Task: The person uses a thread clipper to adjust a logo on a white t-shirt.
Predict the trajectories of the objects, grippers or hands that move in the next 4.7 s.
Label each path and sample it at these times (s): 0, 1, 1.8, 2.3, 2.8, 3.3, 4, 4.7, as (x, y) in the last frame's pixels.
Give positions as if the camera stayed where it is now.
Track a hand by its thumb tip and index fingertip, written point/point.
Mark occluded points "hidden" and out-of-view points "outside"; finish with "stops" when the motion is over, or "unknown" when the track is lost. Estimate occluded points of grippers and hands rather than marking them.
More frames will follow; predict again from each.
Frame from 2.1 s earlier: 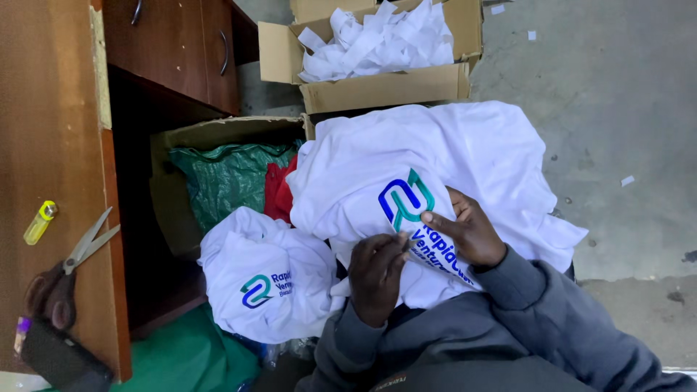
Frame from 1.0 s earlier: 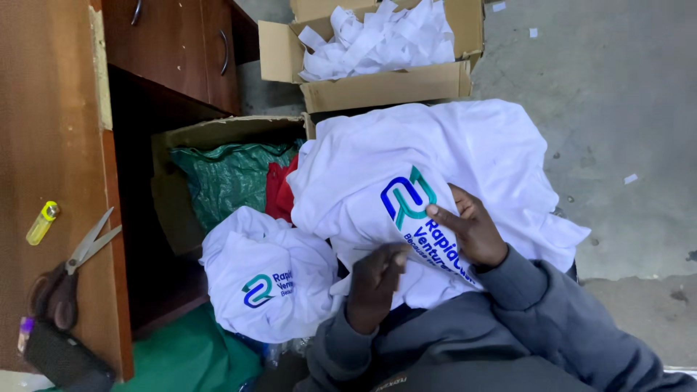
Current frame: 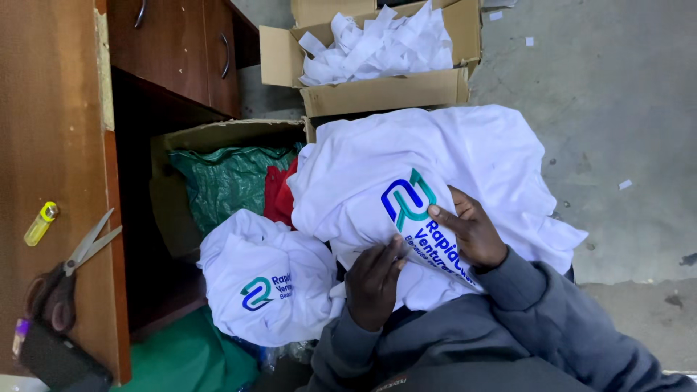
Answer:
left hand: (404, 262)/(397, 240) (403, 261)/(400, 231) (395, 253)/(399, 232) (397, 250)/(406, 232) (398, 252)/(404, 236) (388, 250)/(392, 234) (400, 245)/(407, 257) (406, 234)/(412, 241)

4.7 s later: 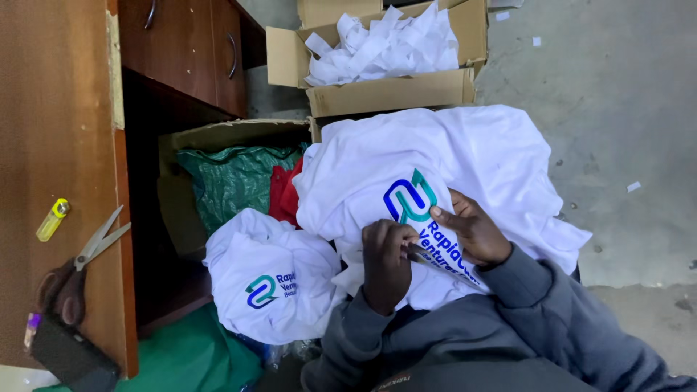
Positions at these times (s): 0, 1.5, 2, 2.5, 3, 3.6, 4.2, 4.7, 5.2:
small metal thread clipper: (413, 253) (407, 248) (403, 246) (395, 238) (404, 358) (421, 287) (424, 237) stops
left hand: (409, 234)/(415, 241) (406, 258)/(407, 233) (401, 254)/(394, 231) (396, 248)/(391, 225) (429, 388)/(471, 390) (450, 301)/(475, 263) (422, 244)/(425, 220) stops
right hand: (428, 206)/(422, 206) (433, 202)/(424, 198) (433, 203)/(425, 201) (436, 203)/(421, 190) (465, 254)/(438, 242) (467, 229)/(455, 210) (473, 227)/(463, 210) (471, 228)/(460, 214) (472, 230)/(461, 217)

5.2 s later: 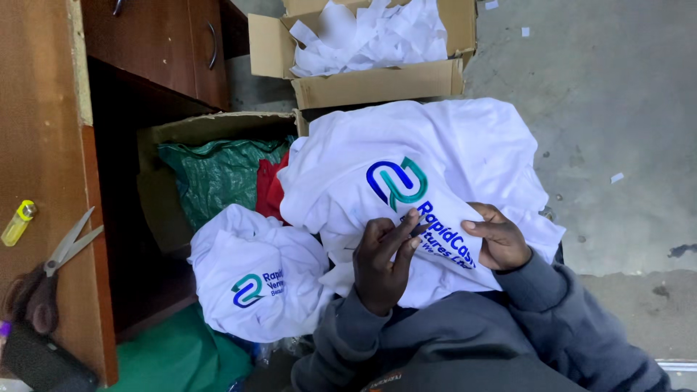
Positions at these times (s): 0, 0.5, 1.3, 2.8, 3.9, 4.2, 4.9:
small metal thread clipper: (415, 232) (414, 232) (412, 228) (425, 233) (427, 229) (424, 230) (431, 241)
left hand: (411, 240)/(414, 214) (410, 238)/(415, 213) (410, 233)/(413, 213) (423, 241)/(428, 215) (424, 238)/(432, 218) (421, 233)/(425, 214) (427, 251)/(428, 228)
right hand: (461, 225)/(450, 212) (460, 224)/(449, 212) (456, 226)/(444, 210) (459, 217)/(465, 223) (459, 219)/(463, 220) (458, 222)/(463, 221) (461, 209)/(462, 216)

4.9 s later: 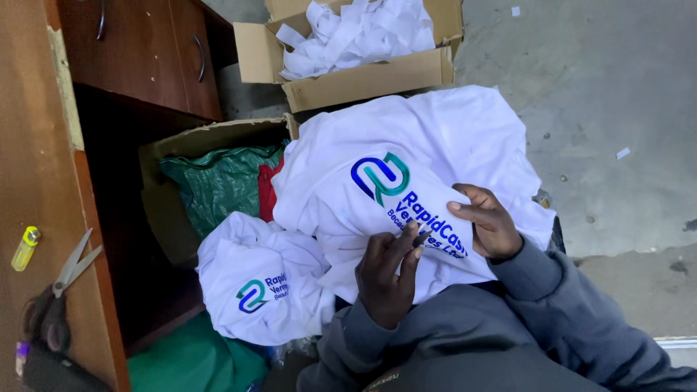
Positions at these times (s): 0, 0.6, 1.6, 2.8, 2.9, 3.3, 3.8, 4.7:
small metal thread clipper: (419, 238) (420, 238) (420, 238) (417, 238) (419, 237) (424, 238) (419, 248) (436, 255)
left hand: (416, 249)/(415, 226) (417, 249)/(416, 224) (417, 249)/(412, 224) (415, 241)/(417, 226) (415, 242)/(417, 226) (423, 247)/(421, 224) (417, 257)/(414, 235) (436, 266)/(430, 244)
right hand: (445, 204)/(447, 211) (444, 205)/(449, 214) (449, 207)/(439, 202) (446, 209)/(446, 214) (446, 209)/(448, 214) (447, 206)/(450, 210) (452, 195)/(446, 199) (433, 201)/(424, 187)

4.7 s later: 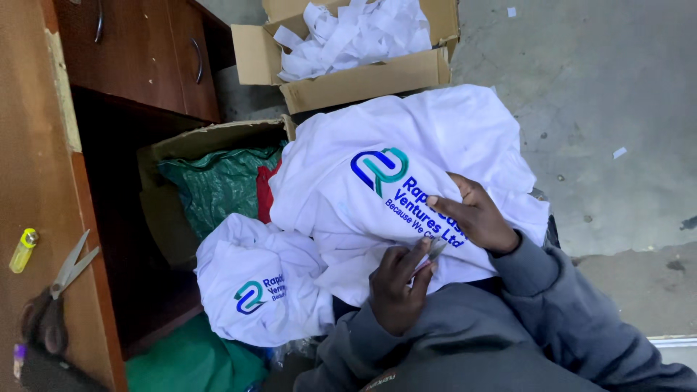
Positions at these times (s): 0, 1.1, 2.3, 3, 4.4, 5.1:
small metal thread clipper: (430, 254) (428, 251) (416, 252) (417, 250) stops
left hand: (431, 265)/(425, 243) (430, 258)/(429, 243) (413, 262)/(409, 241) (416, 262)/(410, 241) (420, 257)/(416, 235) (413, 254)/(415, 247)

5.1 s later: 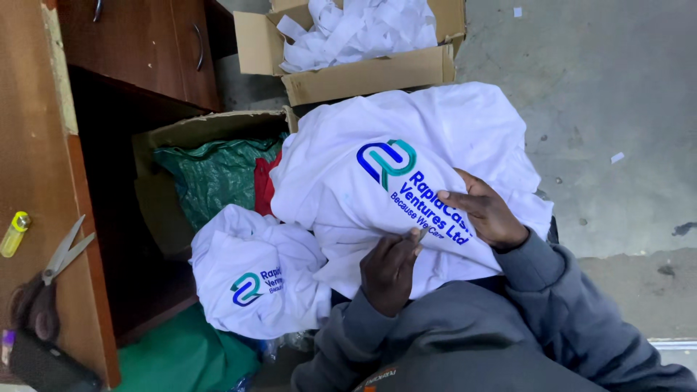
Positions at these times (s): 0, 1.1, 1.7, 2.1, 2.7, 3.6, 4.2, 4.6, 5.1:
white t-shirt with blue and green logo: (388, 166) (387, 167) (387, 166) (388, 168) (386, 168) (375, 180) (378, 175) (380, 184) (381, 178)
small metal thread clipper: (417, 241) (409, 236) (410, 235) (411, 235) (406, 234) (367, 206) (331, 205) (414, 240) (426, 245)
left hand: (416, 249)/(418, 242) (408, 248)/(405, 229) (408, 245)/(406, 227) (409, 245)/(411, 235) (405, 244)/(406, 232) (369, 201)/(377, 180) (337, 213)/(332, 183) (418, 253)/(413, 220) (428, 256)/(421, 229)
right hand: (439, 193)/(425, 176) (440, 192)/(421, 173) (443, 192)/(425, 177) (441, 195)/(424, 181) (440, 194)/(421, 176) (420, 211)/(406, 212) (428, 198)/(418, 194) (447, 239)/(441, 225) (453, 223)/(453, 210)

